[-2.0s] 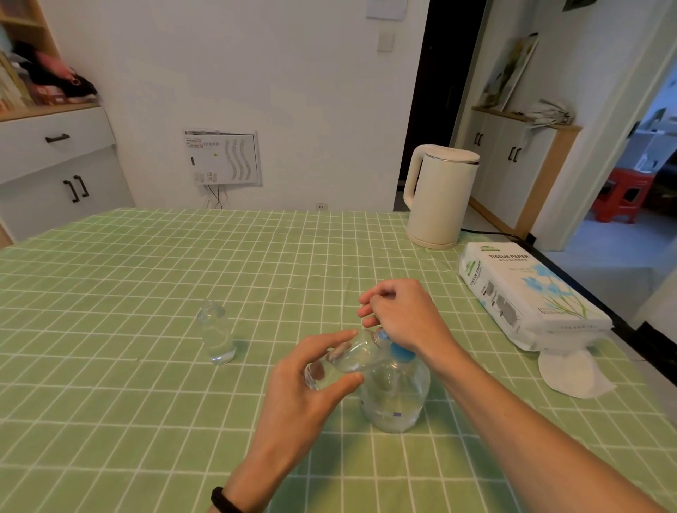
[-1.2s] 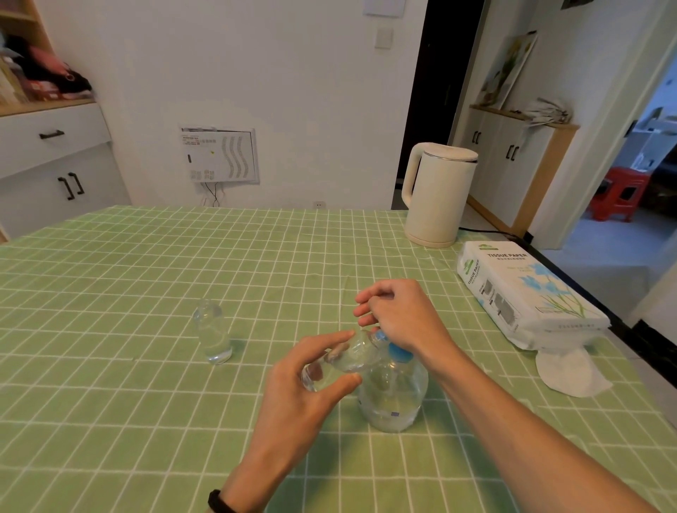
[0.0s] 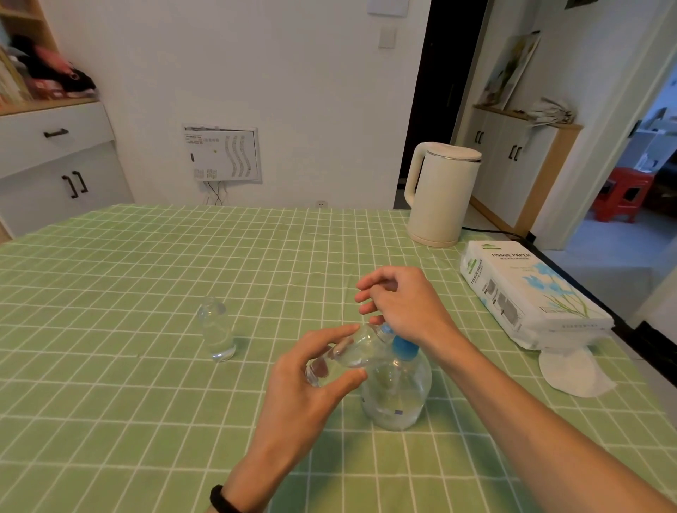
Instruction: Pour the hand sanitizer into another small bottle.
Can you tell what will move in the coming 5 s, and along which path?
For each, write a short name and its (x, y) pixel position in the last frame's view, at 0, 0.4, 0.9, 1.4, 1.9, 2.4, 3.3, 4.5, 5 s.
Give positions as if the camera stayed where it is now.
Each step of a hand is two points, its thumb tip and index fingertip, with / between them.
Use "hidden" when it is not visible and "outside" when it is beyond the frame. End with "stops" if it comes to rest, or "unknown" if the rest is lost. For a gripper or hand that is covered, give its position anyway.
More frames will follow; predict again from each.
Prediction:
right hand: (378, 288)/(358, 288) (380, 300)/(360, 298) (381, 291)/(359, 292) (380, 298)/(360, 299) (382, 300)/(360, 300) (374, 288)/(358, 288) (374, 289)/(357, 291) (383, 301)/(361, 300) (371, 288)/(358, 295)

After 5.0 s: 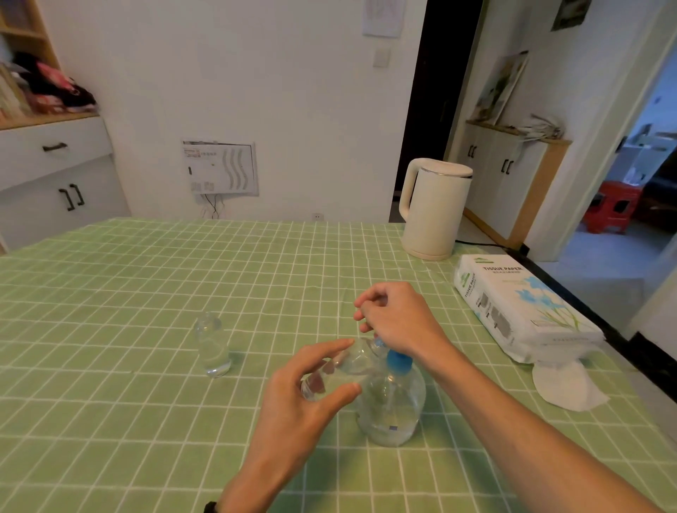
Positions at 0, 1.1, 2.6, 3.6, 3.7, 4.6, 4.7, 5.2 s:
right hand: (366, 303)/(353, 310) (376, 315)/(355, 316) (377, 305)/(357, 301) (379, 316)/(357, 311) stops

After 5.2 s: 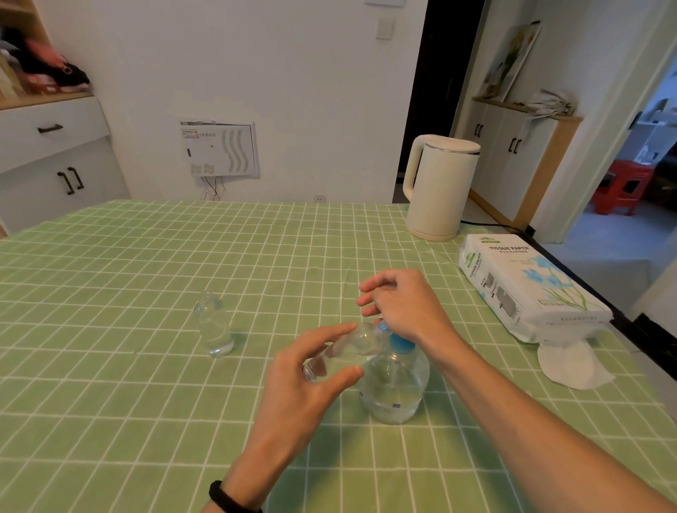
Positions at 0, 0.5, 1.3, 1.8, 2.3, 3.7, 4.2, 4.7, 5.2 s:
right hand: (383, 293)/(361, 292) (375, 285)/(359, 286) (376, 286)/(360, 287) (381, 295)/(360, 295) (378, 287)/(357, 288) (378, 282)/(359, 282) (383, 292)/(359, 289) (375, 273)/(359, 273) (380, 289)/(360, 287)

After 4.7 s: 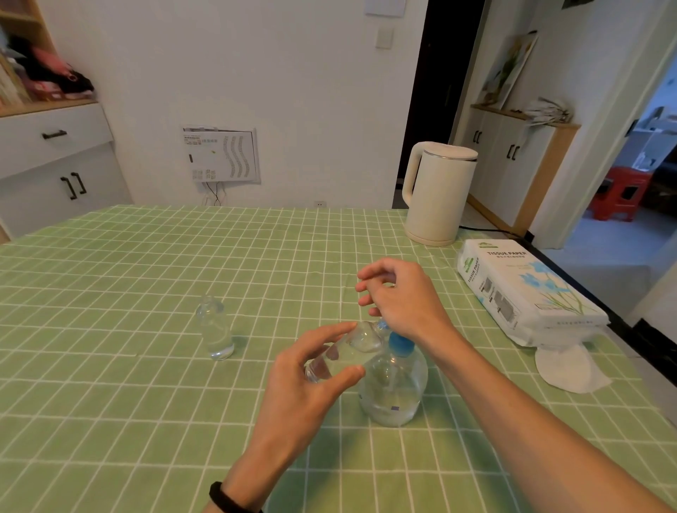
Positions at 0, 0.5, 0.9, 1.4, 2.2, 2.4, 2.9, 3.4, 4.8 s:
right hand: (374, 277)/(358, 277) (379, 293)/(359, 290) (377, 285)/(359, 283) (378, 291)/(359, 290) (378, 296)/(358, 294) (372, 287)/(358, 289) (377, 297)/(358, 296) (371, 285)/(355, 286) (405, 309)/(395, 360)

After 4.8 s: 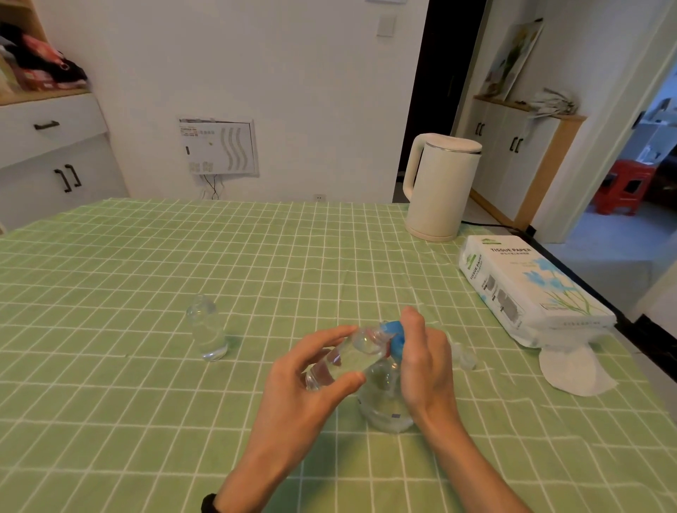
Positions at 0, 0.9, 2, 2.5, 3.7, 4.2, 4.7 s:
right hand: (405, 311)/(394, 365) (404, 318)/(380, 357) stops

